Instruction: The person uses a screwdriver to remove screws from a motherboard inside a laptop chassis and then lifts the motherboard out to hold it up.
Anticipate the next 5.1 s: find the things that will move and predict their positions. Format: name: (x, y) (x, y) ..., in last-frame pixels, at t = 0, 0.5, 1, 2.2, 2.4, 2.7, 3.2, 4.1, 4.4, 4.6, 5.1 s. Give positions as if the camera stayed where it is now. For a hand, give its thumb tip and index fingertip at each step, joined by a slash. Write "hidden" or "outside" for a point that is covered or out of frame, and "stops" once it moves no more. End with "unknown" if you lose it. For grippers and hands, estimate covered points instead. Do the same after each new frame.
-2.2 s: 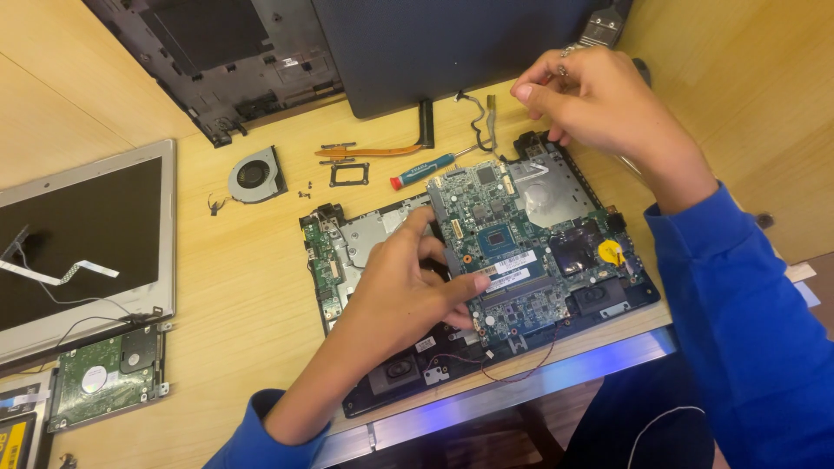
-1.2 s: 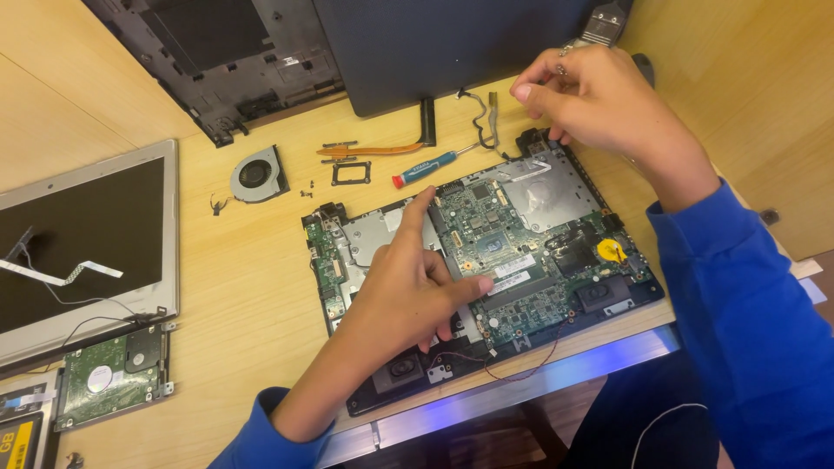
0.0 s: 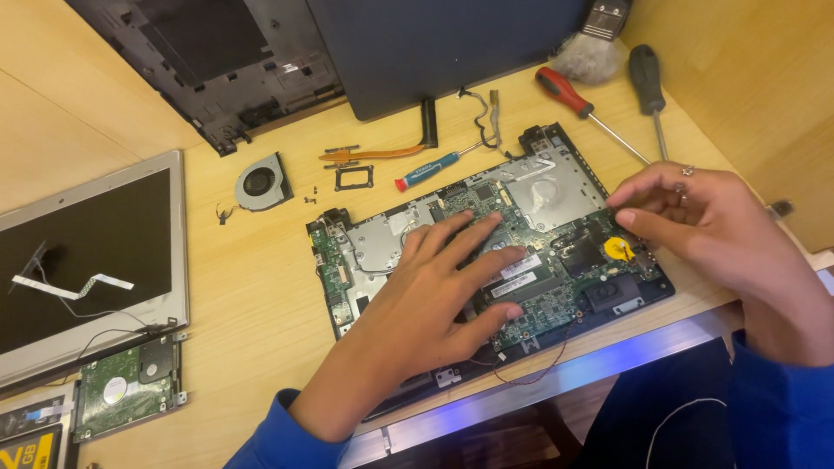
left hand: (518, 308)/(522, 254) (519, 311)/(520, 257) (513, 309)/(518, 264) (435, 245)/(460, 227) (441, 249)/(465, 233) (458, 255)/(475, 245) (518, 314)/(511, 270) (526, 326)/(530, 268) (524, 324)/(527, 266) (498, 284)/(500, 244) (415, 234)/(421, 223)
right hand: (625, 224)/(613, 209) (650, 251)/(680, 242) (661, 258)/(665, 240) (664, 246)/(676, 237) (661, 250)/(673, 234) (658, 253)/(665, 238) (658, 260)/(684, 252) (655, 255)/(651, 239) (659, 258)/(680, 250) (660, 258)/(685, 250) (650, 252)/(676, 246)

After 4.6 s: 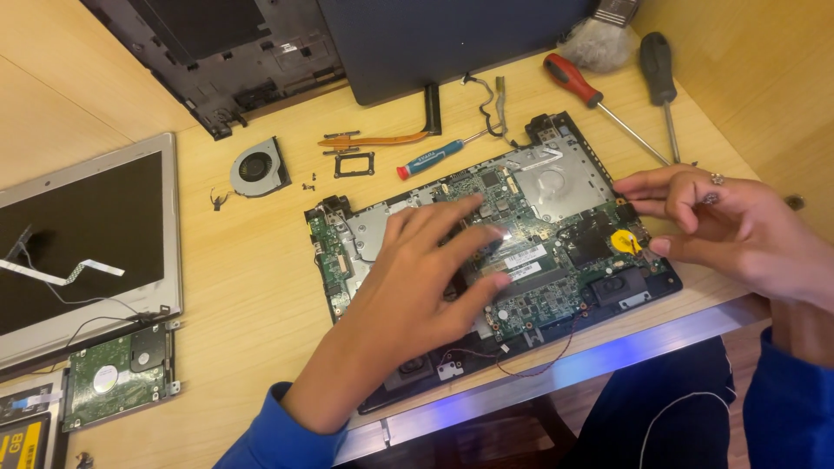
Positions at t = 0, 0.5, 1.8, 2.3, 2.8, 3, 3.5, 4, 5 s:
left hand: (503, 273)/(505, 233) (417, 222)/(423, 210) (506, 301)/(535, 268) (513, 309)/(555, 276) (527, 316)/(556, 267) (536, 327)/(567, 270) (527, 307)/(556, 271) (484, 250)/(501, 204) (298, 188)/(306, 173)
right hand: (665, 250)/(691, 242) (655, 243)/(682, 238) (659, 245)/(666, 235) (667, 248)/(678, 241) (672, 245)/(687, 236) (670, 247)/(680, 235) (655, 238)/(659, 227) (641, 184)/(648, 176) (581, 95)/(588, 74)

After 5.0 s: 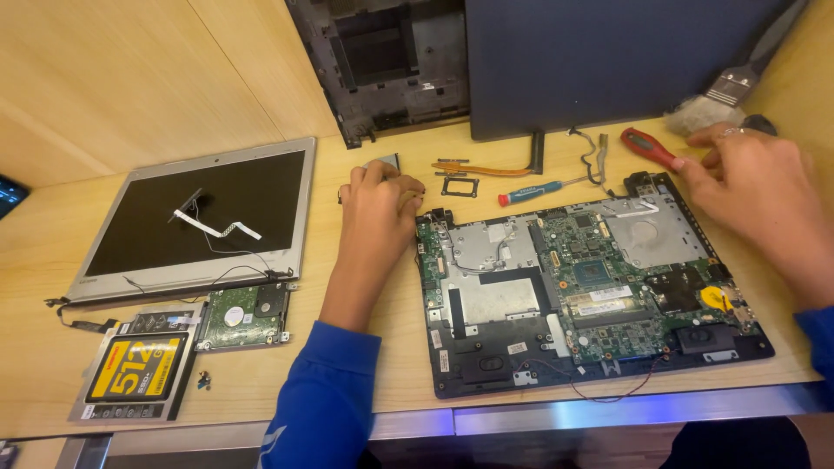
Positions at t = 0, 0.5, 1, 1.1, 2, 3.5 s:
red-handled screwdriver: (679, 167) (687, 172) (708, 156) (726, 145) hidden (830, 101)
left hand: (411, 200)/(419, 189) (417, 198)/(421, 197) (415, 180)/(416, 186) (416, 176)/(415, 188) (448, 183)/(454, 196) (581, 211)/(600, 211)
right hand: (683, 163)/(691, 146) (681, 182)/(684, 162) (703, 162)/(702, 151) (723, 149)/(723, 131) outside (789, 97)/outside

